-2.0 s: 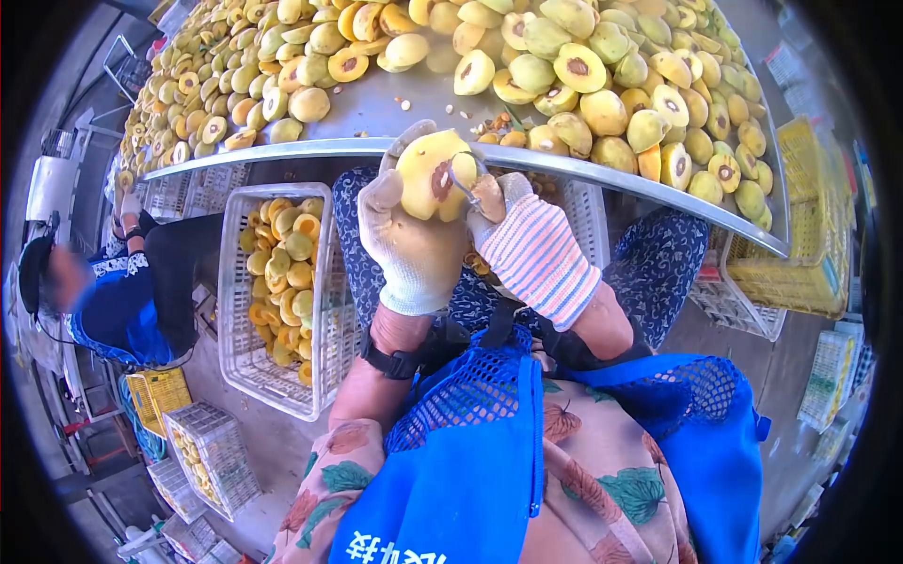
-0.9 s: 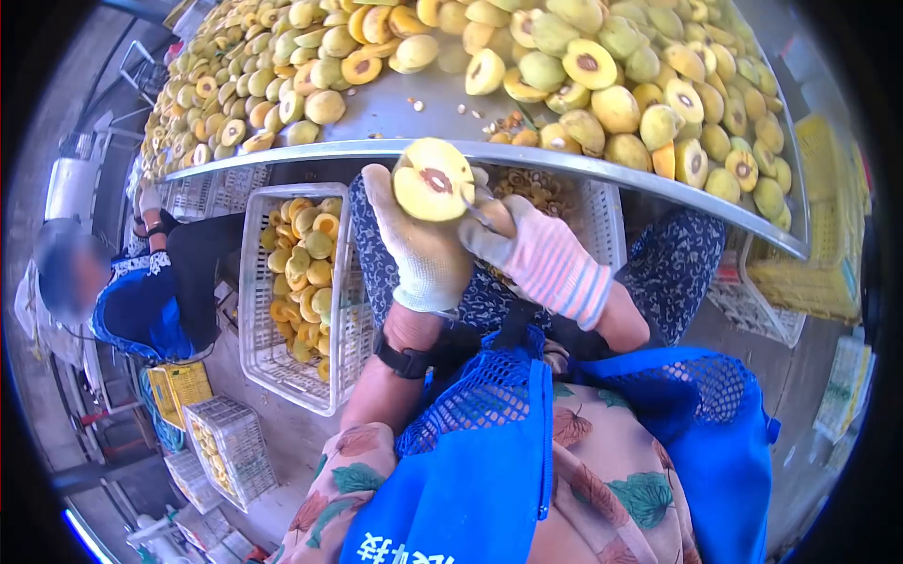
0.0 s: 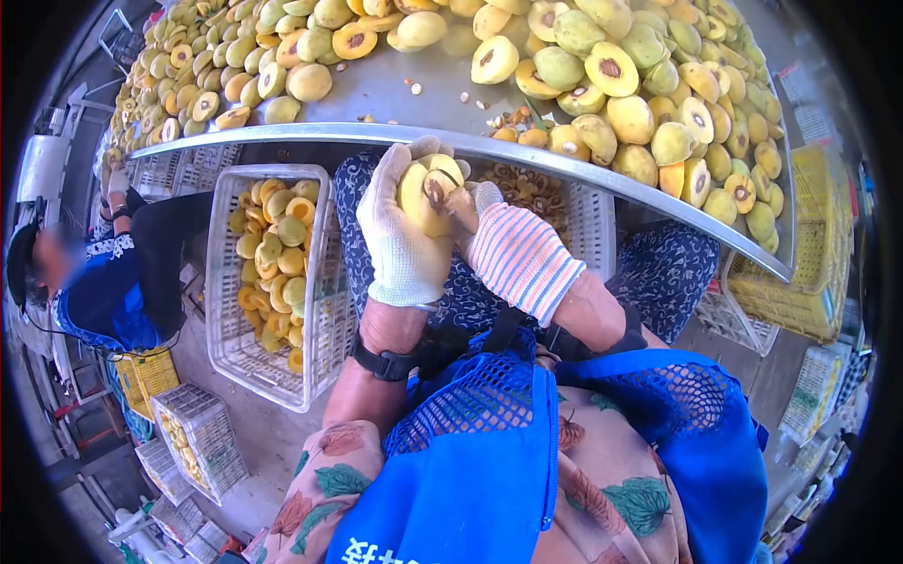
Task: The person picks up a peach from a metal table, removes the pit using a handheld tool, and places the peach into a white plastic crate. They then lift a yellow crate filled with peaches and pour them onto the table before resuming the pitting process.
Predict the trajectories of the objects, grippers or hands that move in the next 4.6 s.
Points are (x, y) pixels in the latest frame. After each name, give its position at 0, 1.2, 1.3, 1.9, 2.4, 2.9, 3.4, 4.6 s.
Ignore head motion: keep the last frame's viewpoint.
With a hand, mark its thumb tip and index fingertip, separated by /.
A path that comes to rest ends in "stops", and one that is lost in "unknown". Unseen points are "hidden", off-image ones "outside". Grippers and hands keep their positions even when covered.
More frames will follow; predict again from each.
pitting tool: (460, 206) (445, 246) (465, 252) (463, 262) (494, 261) (471, 292) (531, 224) (510, 201)
yellow peach half: (430, 192) (438, 213) (453, 217) (414, 234) (518, 234) (482, 264) hidden hidden
yellow peach half: (494, 59) (494, 59) (494, 59) (494, 59) (494, 59) (494, 59) (494, 59) (463, 168)
left hand: (390, 155)/(430, 145) (382, 198)/(419, 173) (415, 189)/(428, 175) (428, 228)/(419, 191) (525, 238)/(517, 195) (441, 237)/(486, 215) (252, 196)/(244, 201) (408, 185)/(453, 130)
right hand: (463, 232)/(479, 216) (444, 284)/(439, 267) (459, 287)/(450, 270) (444, 285)/(441, 271) (477, 278)/(465, 293) (457, 336)/(466, 341) (528, 241)/(518, 231) (501, 249)/(494, 217)

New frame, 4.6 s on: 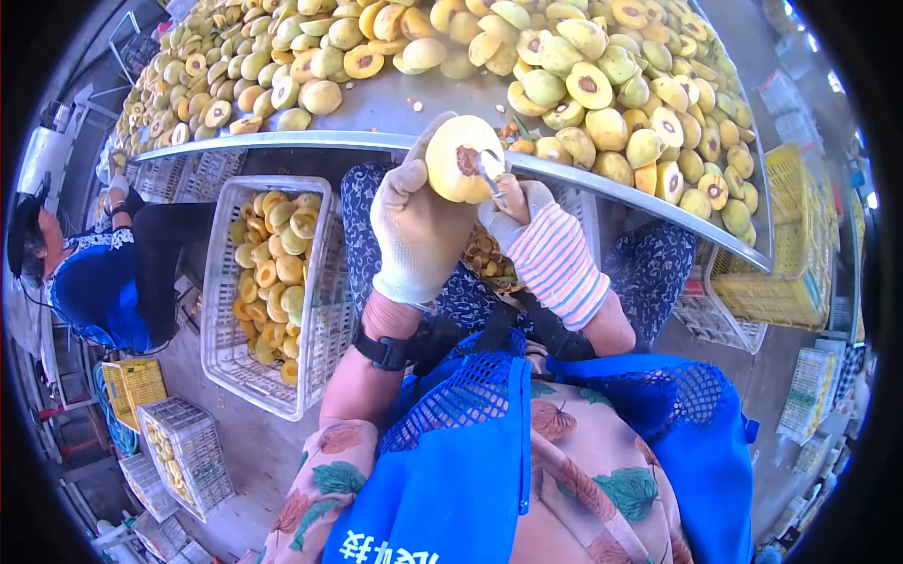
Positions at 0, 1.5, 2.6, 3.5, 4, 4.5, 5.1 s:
pitting tool: (502, 190) (498, 225) (513, 233) (521, 225) (453, 207) (454, 205) (474, 212)
yellow peach half: (464, 158) (462, 172) (294, 227) hidden hidden hidden hidden
yellow peach half: hidden hidden hidden (467, 94) (413, 181) (433, 176) (411, 179)
left hand: (420, 168)/(455, 129) (495, 167)/(477, 149) (254, 228)/(271, 216) (463, 88)/(480, 82) (369, 175)/(405, 136) (397, 173)/(426, 130) (367, 166)/(413, 140)
right hand: (496, 233)/(489, 204) (477, 259)/(477, 250) (514, 237)/(520, 240) (514, 248)/(517, 236) (444, 232)/(460, 210) (448, 223)/(450, 197) (458, 246)/(471, 228)

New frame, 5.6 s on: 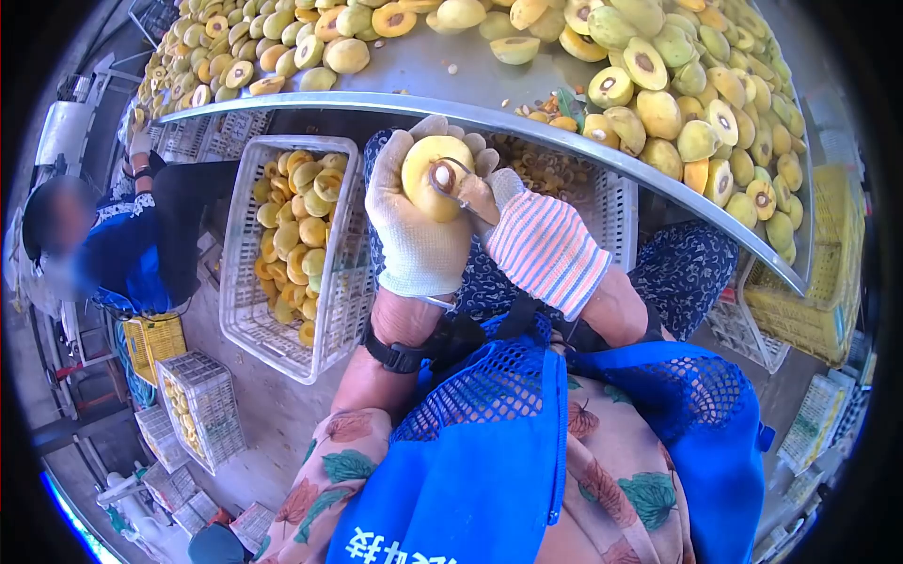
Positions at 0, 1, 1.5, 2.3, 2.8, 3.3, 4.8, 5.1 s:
pitting tool: (473, 195) (493, 240) (464, 251) (533, 240) (559, 156) (492, 172) (451, 230) (519, 217)
yellow peach half: (439, 176) (440, 203) (440, 217) hidden hidden hidden hidden hidden
yellow peach half: (514, 49) (514, 49) (514, 49) (514, 49) (512, 77) (462, 152) (435, 191) hidden
left hand: (395, 142)/(440, 126) (485, 182)/(475, 170) (452, 188)/(456, 182) (455, 62)/(429, 55) (484, 59)/(507, 48) (394, 122)/(448, 94) (383, 142)/(441, 152) (281, 196)/(273, 195)
right hand: (471, 219)/(491, 198) (482, 268)/(482, 265) (453, 284)/(456, 281) (543, 247)/(536, 242) (539, 191)/(550, 171) (484, 211)/(512, 193) (442, 278)/(434, 265) (539, 236)/(529, 224)

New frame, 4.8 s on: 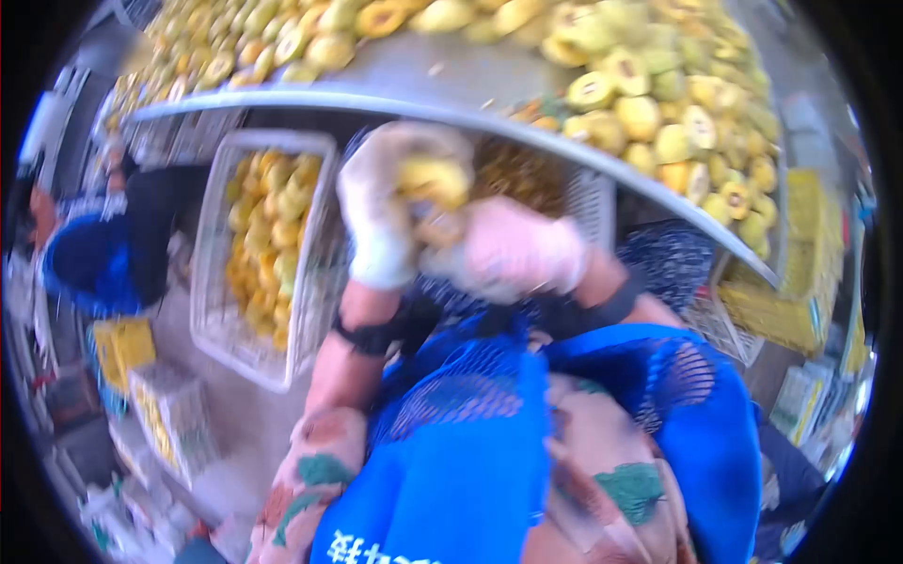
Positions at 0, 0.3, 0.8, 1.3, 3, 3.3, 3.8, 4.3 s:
pitting tool: (439, 226) (499, 216) hidden hidden (516, 226) (518, 186) (513, 209) (510, 224)
yellow peach half: (626, 72) (626, 72) hidden hidden (525, 185) (374, 154) hidden hidden
left hand: (382, 131)/(436, 145) (260, 191)/(251, 191) (624, 75)/(619, 51) (634, 106)/(619, 56) (494, 126)/(529, 149) (311, 128)/(362, 116) (592, 10)/outside outside/(508, 9)
right hand: (430, 274)/(422, 261) (519, 235)/(509, 224) (540, 263)/(537, 253) (586, 245)/(583, 231) (494, 262)/(504, 268) (503, 228)/(505, 223) (513, 268)/(512, 264) (512, 245)/(509, 236)

